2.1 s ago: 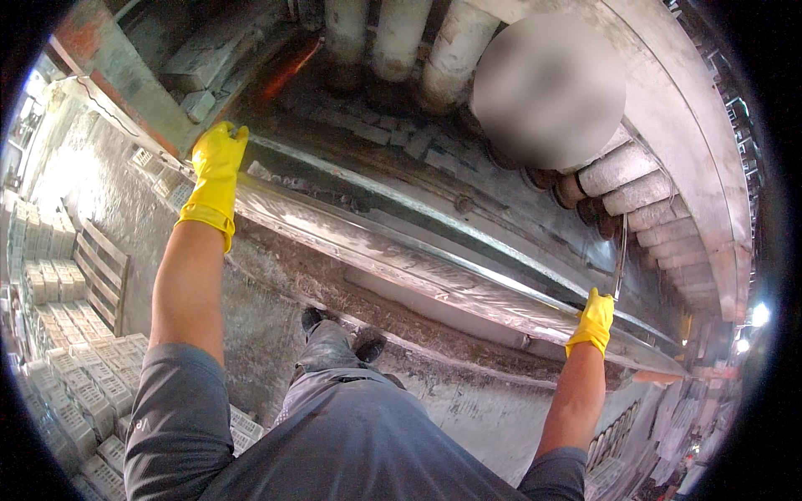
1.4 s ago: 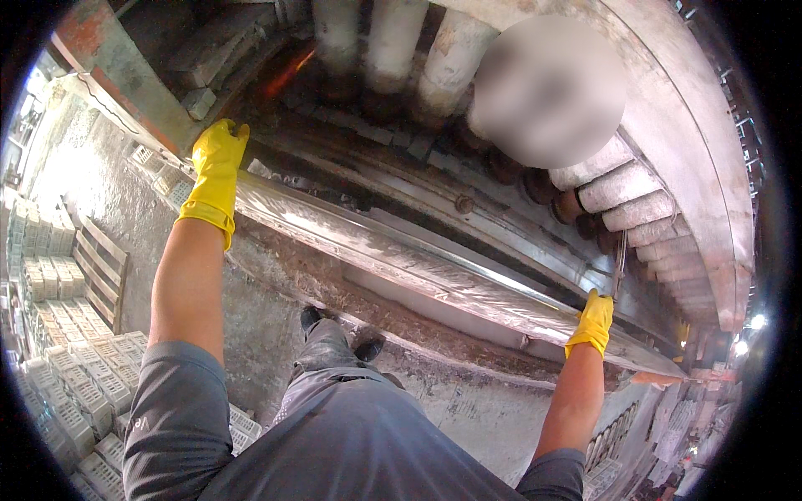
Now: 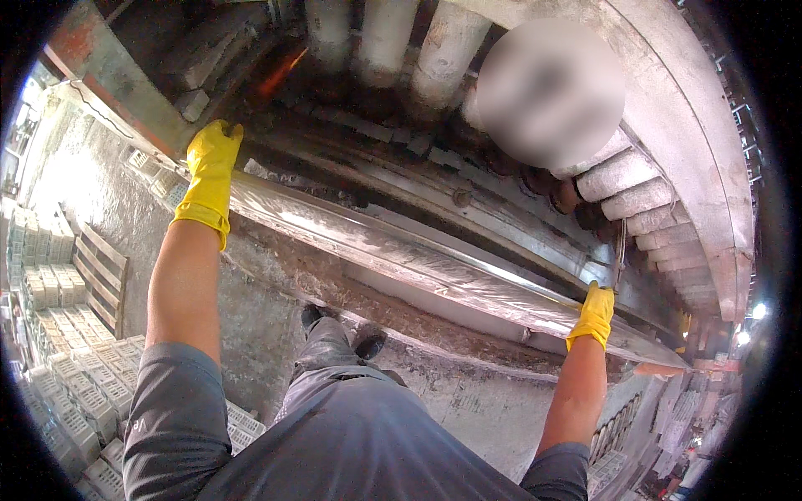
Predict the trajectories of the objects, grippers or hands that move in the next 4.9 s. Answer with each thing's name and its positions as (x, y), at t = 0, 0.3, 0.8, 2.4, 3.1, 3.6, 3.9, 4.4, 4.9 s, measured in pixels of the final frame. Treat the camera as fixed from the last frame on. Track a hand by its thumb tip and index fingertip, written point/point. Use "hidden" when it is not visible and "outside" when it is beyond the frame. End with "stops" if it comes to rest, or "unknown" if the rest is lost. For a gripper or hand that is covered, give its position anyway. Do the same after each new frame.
right hand: (597, 279)/(597, 287) (595, 280)/(596, 286) (596, 282)/(597, 289) (595, 284)/(592, 294) (591, 283)/(591, 292) (587, 285)/(589, 289) (580, 289)/(582, 285) (587, 282)/(590, 284) (591, 280)/(593, 289)

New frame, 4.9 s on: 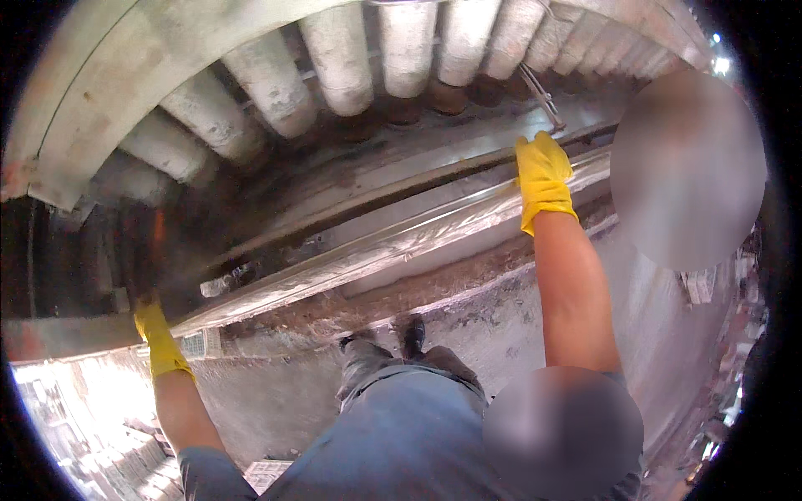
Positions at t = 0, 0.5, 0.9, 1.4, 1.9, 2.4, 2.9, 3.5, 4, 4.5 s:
left hand: (155, 291)/(146, 295) (155, 286)/(148, 295) (161, 292)/(153, 300) (169, 299)/(163, 305) (175, 302)/(168, 306) (178, 310)/(170, 316) stops
right hand: (523, 137)/(535, 142) (527, 133)/(542, 135) (533, 140)/(544, 143) (543, 157)/(548, 159) (547, 165)/(554, 165) (549, 176)/(556, 176) (553, 179)/(561, 178) (554, 184)/(558, 188) stops

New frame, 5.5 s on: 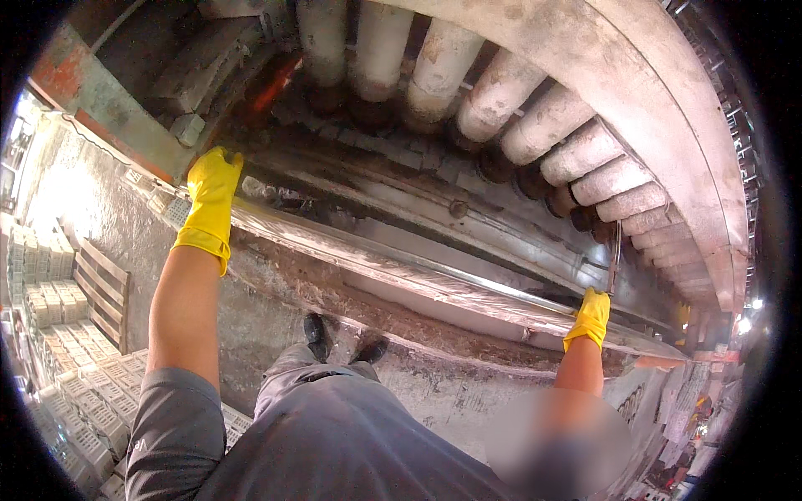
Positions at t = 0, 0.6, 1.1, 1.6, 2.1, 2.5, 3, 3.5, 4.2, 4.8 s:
left hand: (239, 154)/(224, 153) (246, 139)/(230, 141) stops
right hand: (592, 284)/(588, 288) (594, 270)/(592, 275) (594, 265)/(595, 271) (593, 267)/(593, 272) (595, 273)/(594, 277) (592, 273)/(590, 278) (594, 270)/(591, 278) (594, 273)/(593, 282) (595, 269)/(595, 277) (594, 266)/(593, 273)

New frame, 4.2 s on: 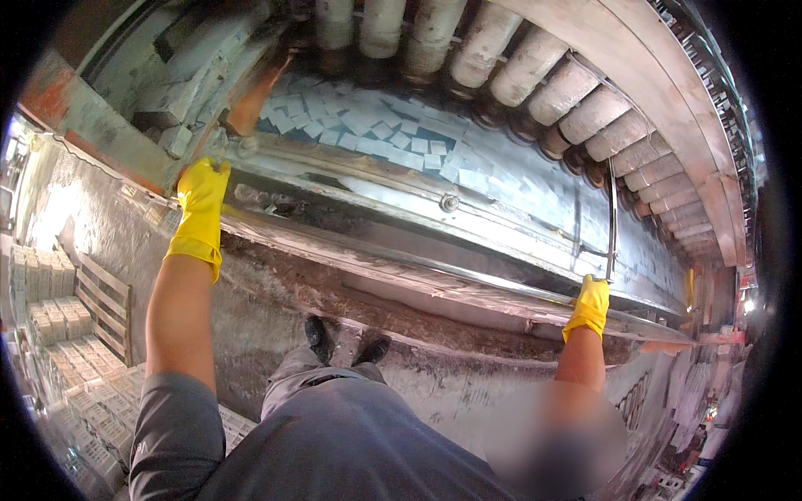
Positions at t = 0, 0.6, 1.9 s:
left hand: (224, 162)/(209, 163) (225, 161)/(209, 163) (242, 152)/(228, 154)
right hand: (590, 274)/(590, 280) (588, 271)/(588, 277) (543, 240)/(544, 249)

